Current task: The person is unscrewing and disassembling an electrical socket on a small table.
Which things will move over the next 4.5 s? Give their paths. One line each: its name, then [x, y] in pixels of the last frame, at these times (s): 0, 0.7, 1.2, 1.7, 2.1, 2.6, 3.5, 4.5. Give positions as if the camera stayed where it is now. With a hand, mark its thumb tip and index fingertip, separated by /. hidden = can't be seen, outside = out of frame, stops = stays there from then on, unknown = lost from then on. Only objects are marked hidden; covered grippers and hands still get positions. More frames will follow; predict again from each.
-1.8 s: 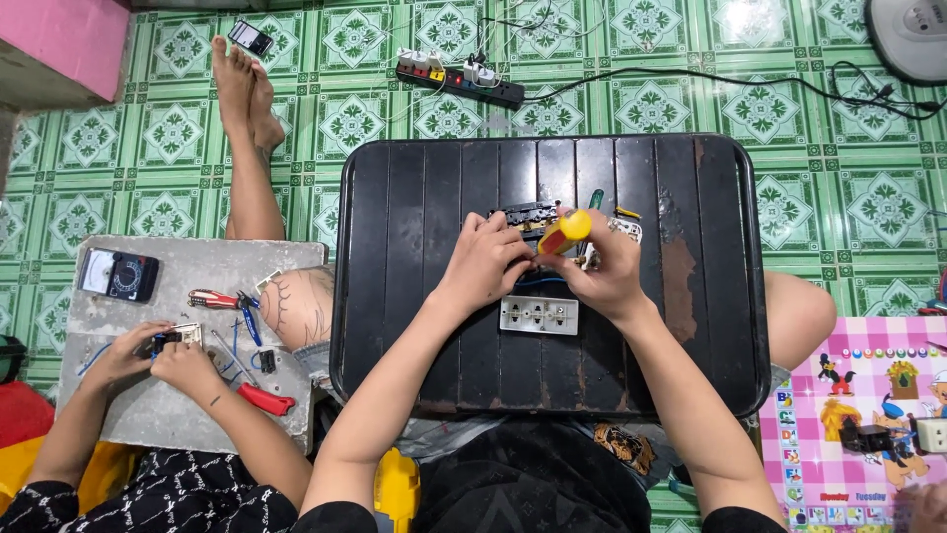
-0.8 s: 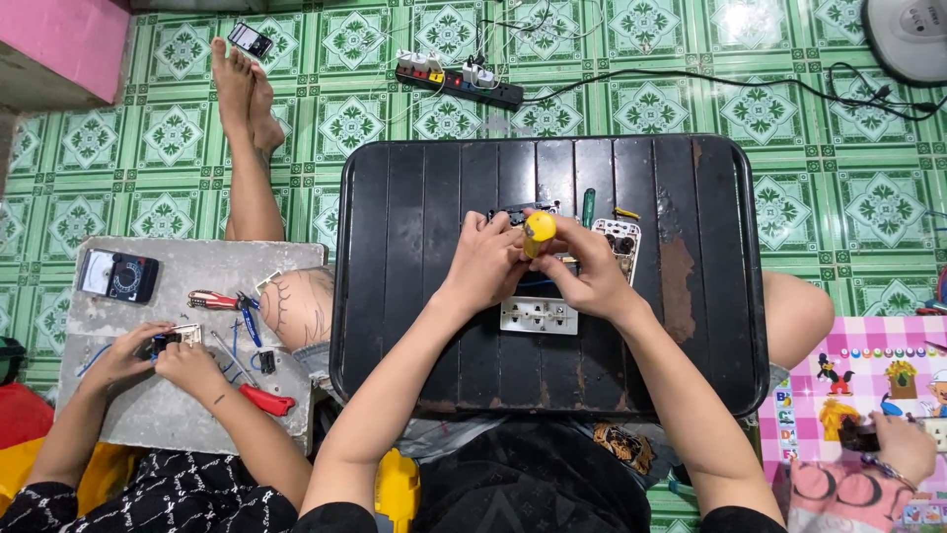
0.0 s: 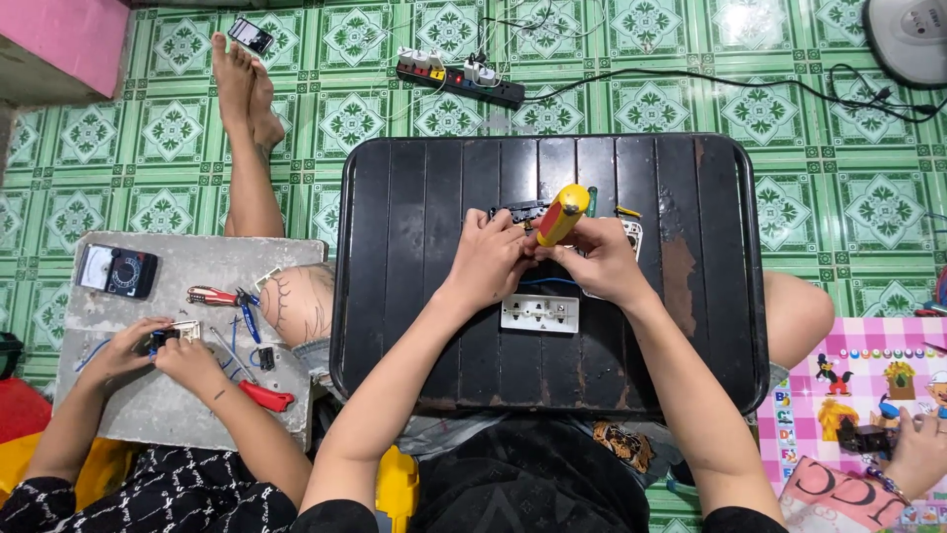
yellow and red screwdriver: [558, 222] [571, 218] [550, 223] [555, 227] [555, 218] [548, 215] [559, 226] [603, 204]
right hand: [536, 251]/[531, 226] [538, 239]/[548, 195] [534, 243]/[544, 225] [536, 249]/[543, 216] [540, 250]/[536, 221] [541, 248]/[537, 227] [534, 247]/[541, 237] [562, 229]/[577, 205]

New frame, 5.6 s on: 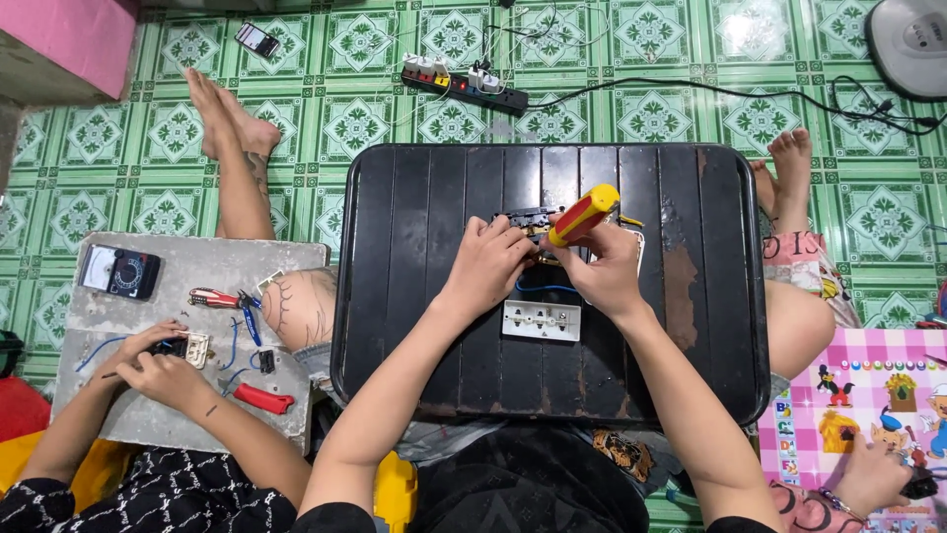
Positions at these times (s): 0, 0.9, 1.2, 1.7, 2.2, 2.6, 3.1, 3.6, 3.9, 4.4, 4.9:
yellow and red screwdriver: [577, 221] [558, 231] [563, 225] [612, 196] [549, 246] [550, 243] [556, 242] [573, 230] [573, 238] [588, 224] [593, 221]
black socket base: [530, 224] [530, 224] [530, 224] [530, 224] [530, 224] [530, 224] [530, 224] [525, 236] [536, 235] [539, 248] [539, 248]
brass contact strip: [543, 258] [537, 258] [541, 258] [560, 261] [536, 261] [537, 258] [543, 258] [553, 253] [548, 254] [546, 237] [545, 235]
left hand: [530, 260]/[526, 255] [528, 259]/[525, 258] [524, 259]/[526, 253] [535, 262]/[527, 259] [529, 263]/[516, 255] [532, 267]/[520, 260] [519, 277]/[508, 266] [511, 247]/[511, 213] [511, 250]/[512, 214] [521, 267]/[521, 221] [519, 268]/[522, 227]
right hand: [546, 244]/[551, 219] [539, 247]/[538, 242] [542, 244]/[539, 245] [602, 228]/[590, 212] [564, 269]/[565, 249] [561, 266]/[565, 248] [570, 265]/[573, 244] [581, 259]/[589, 235] [581, 263]/[589, 242] [580, 246]/[601, 239] [578, 240]/[596, 233]

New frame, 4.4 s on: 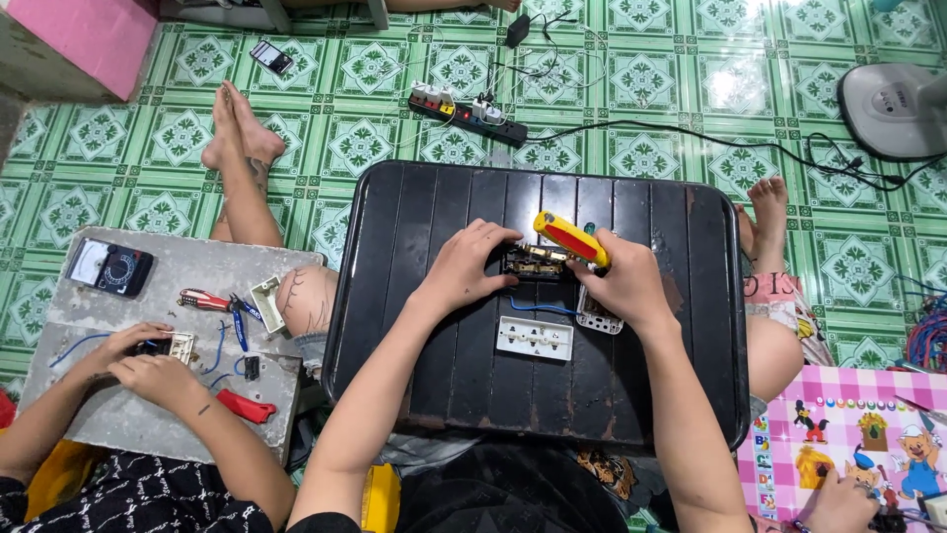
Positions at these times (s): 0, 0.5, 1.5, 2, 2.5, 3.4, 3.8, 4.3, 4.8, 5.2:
yellow and red screwdriver: [580, 244] [586, 242] [573, 259] [603, 237] [626, 223] [566, 258] [566, 259] [564, 260] [561, 256] [581, 244]
left hand: [514, 283]/[518, 238] [513, 283]/[518, 244] [513, 259]/[516, 252] [515, 241]/[520, 244] [522, 243]/[526, 241] [511, 256]/[511, 257] [510, 256]/[510, 259] [508, 262]/[509, 264] stops
right hand: [572, 265]/[592, 259] [570, 259]/[587, 254] [573, 268]/[582, 261] [563, 254]/[577, 252] [572, 259]/[616, 259] [566, 270]/[577, 260] [566, 271]/[576, 262] [567, 272]/[576, 259] [571, 269]/[576, 257] [580, 259]/[594, 248]

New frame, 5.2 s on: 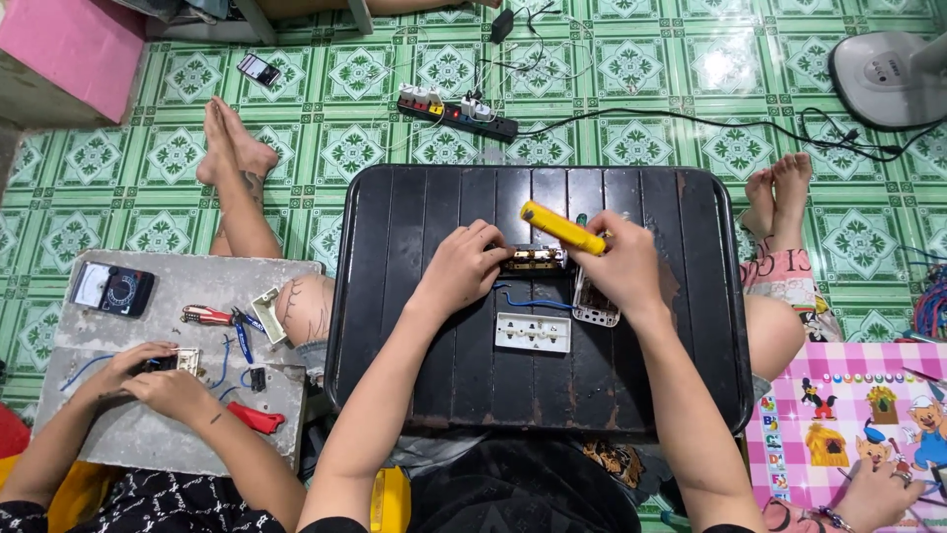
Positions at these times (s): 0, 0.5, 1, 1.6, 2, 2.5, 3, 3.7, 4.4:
yellow and red screwdriver: [576, 235] [640, 214] [693, 283] [686, 267] stops
black socket base: [536, 261] [536, 259] [547, 263] [570, 282] [586, 285] [595, 279] [610, 290] [594, 293] [562, 257]
brass contact strip: [534, 253] [533, 253] [543, 256] [555, 270] [572, 274] [585, 269] [601, 281] [592, 288] [557, 250]
short yellow wire: hidden [616, 238] [616, 238] [616, 238] [616, 238] [616, 238] [616, 238] [616, 238] [646, 222]
left hand: [496, 260]/[506, 259] [501, 254]/[510, 250] [505, 253]/[514, 251] [502, 267]/[505, 263] [530, 271]/[527, 264] [542, 261]/[544, 256] [546, 262]/[551, 264] [560, 274]/[563, 269] [539, 231]/[538, 235]
right hand: [572, 251]/[586, 239] [622, 225]/[639, 223] [652, 294]/[674, 271] [734, 476]/[717, 481] [678, 513]/[672, 475] outside/[628, 492] [621, 530]/[612, 526] [728, 368]/[718, 360] [651, 227]/[652, 222]

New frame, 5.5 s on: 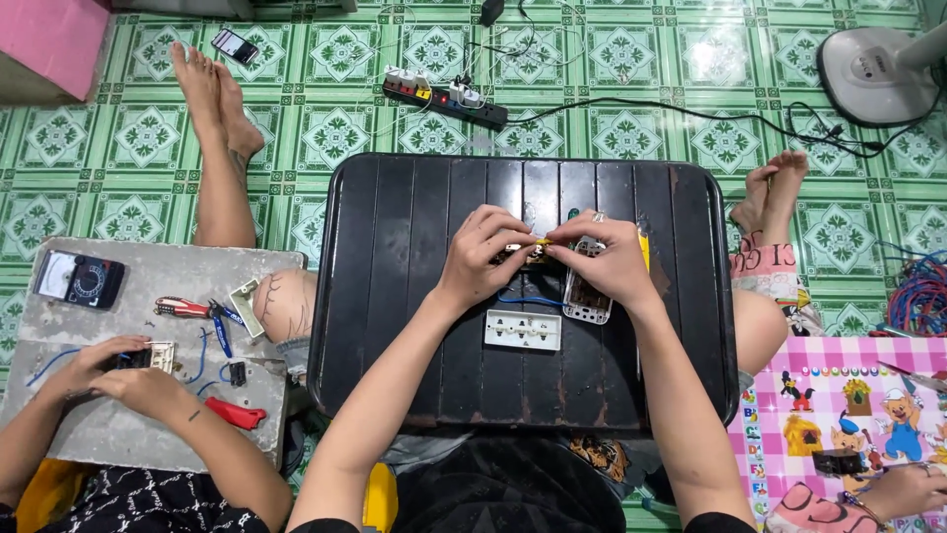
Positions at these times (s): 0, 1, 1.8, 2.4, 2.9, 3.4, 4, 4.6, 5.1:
left hand: [533, 243]/[534, 241] [539, 240]/[537, 231] [532, 234]/[536, 231] [538, 240]/[540, 238] [535, 240]/[535, 239] [535, 239]/[538, 238] [536, 240]/[539, 240] [538, 245]/[540, 247] [523, 225]/[530, 220]
right hand: [547, 251]/[547, 240] [547, 239]/[546, 237] [550, 233]/[545, 234] [546, 241]/[545, 242] [539, 245]/[540, 244] [542, 238]/[541, 241] [548, 242]/[540, 244] [545, 248]/[543, 249] [549, 244]/[550, 220]

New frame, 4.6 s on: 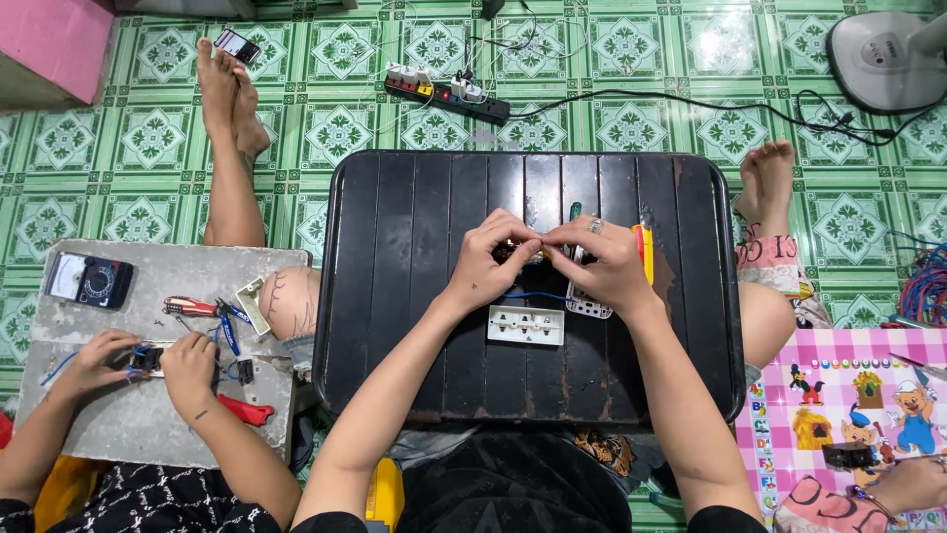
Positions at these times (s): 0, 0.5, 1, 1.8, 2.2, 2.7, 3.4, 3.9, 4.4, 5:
short yellow wire: [540, 244] [539, 224] [541, 218] [533, 224] stops
left hand: [539, 241]/[541, 243] [524, 221]/[531, 216] [530, 222]/[534, 215] [536, 235]/[529, 211] [535, 236]/[524, 209] [531, 235]/[518, 212] [534, 239]/[517, 221] [531, 236]/[512, 221] [525, 234]/[513, 214] [532, 241]/[512, 205]
right hand: [546, 244]/[544, 245] [550, 240]/[551, 216] [535, 235]/[540, 236] [541, 236]/[540, 239] [547, 232]/[544, 231] [540, 236]/[539, 231] [539, 236]/[540, 231] [543, 234]/[539, 234] stops

